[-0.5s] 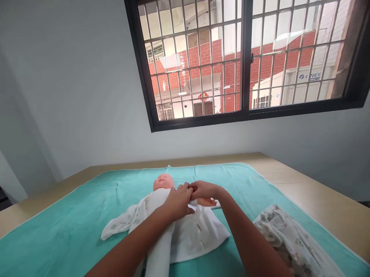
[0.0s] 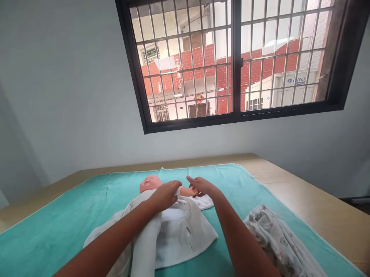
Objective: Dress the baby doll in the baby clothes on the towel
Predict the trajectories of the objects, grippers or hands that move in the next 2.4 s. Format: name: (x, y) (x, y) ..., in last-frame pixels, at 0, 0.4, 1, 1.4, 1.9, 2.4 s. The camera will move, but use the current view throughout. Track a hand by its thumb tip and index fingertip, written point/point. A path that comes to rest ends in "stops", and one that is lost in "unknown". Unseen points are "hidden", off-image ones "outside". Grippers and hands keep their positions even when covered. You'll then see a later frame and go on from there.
baby doll: (147, 223) (150, 226) (148, 226) (149, 225) (145, 228) (140, 232)
white printed baby shirt: (171, 223) (172, 225) (172, 225) (167, 219) (162, 217) (150, 230)
left hand: (174, 195)/(180, 191) (182, 198)/(183, 195) (177, 188)/(181, 183) (180, 197)/(182, 196) unknown
right hand: (188, 176)/(190, 189) (192, 199)/(194, 197) (190, 204)/(193, 202) (194, 183)/(201, 183) (163, 202)/(163, 195) (139, 210)/(135, 207)

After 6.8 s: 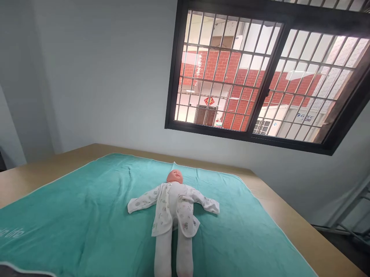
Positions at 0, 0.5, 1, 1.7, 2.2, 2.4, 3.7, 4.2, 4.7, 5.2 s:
white printed baby pants: hidden hidden (188, 252) (184, 233) (185, 234) (180, 238) (171, 239) (169, 242) (175, 244) (177, 248)
left hand: (186, 168)/(197, 178) (185, 199)/(193, 205) unknown

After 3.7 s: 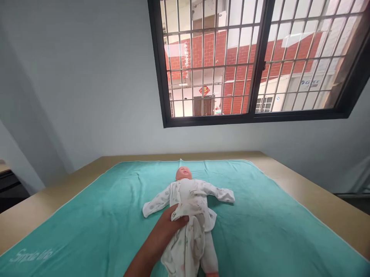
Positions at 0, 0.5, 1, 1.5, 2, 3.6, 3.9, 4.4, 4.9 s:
baby doll: (185, 197) (185, 197) (185, 197) (185, 197) (185, 197) (185, 197) (185, 197) (185, 197) (190, 207)
white printed baby pants: (186, 240) (186, 243) (192, 243) (195, 247) (196, 261) hidden hidden outside (221, 267)
left hand: (191, 217)/(195, 206) (192, 218)/(194, 208) (196, 223)/(199, 213) (196, 221)/(200, 217) (194, 242)/(197, 236) unknown

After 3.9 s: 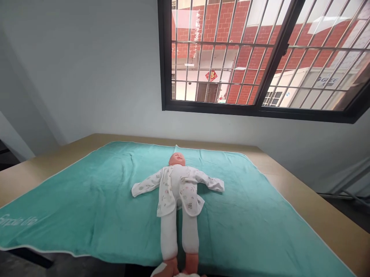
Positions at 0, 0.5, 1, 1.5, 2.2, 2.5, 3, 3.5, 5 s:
white printed baby pants: hidden (194, 272) (202, 251) (192, 239) (178, 243) (188, 244) (183, 241) (182, 239) (176, 242)

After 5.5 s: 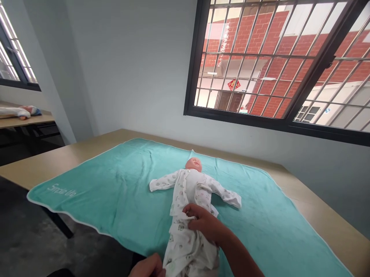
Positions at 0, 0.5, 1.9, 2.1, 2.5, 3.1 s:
white printed baby pants: (188, 248) (191, 250) (188, 234) (188, 240) (189, 246) (185, 250)
right hand: (191, 229)/(184, 217) (183, 238)/(179, 231) (188, 236)/(181, 222) (191, 232)/(180, 223) (186, 245)/(178, 228) (186, 259)/(176, 236)

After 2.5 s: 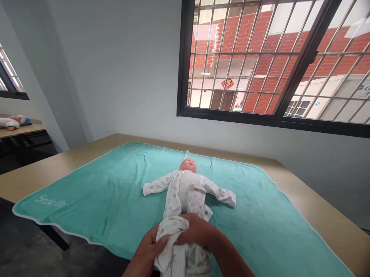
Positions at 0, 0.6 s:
left hand: (169, 237)/(177, 221) (166, 225)/(174, 220)
right hand: (176, 249)/(168, 231) (175, 263)/(166, 240)

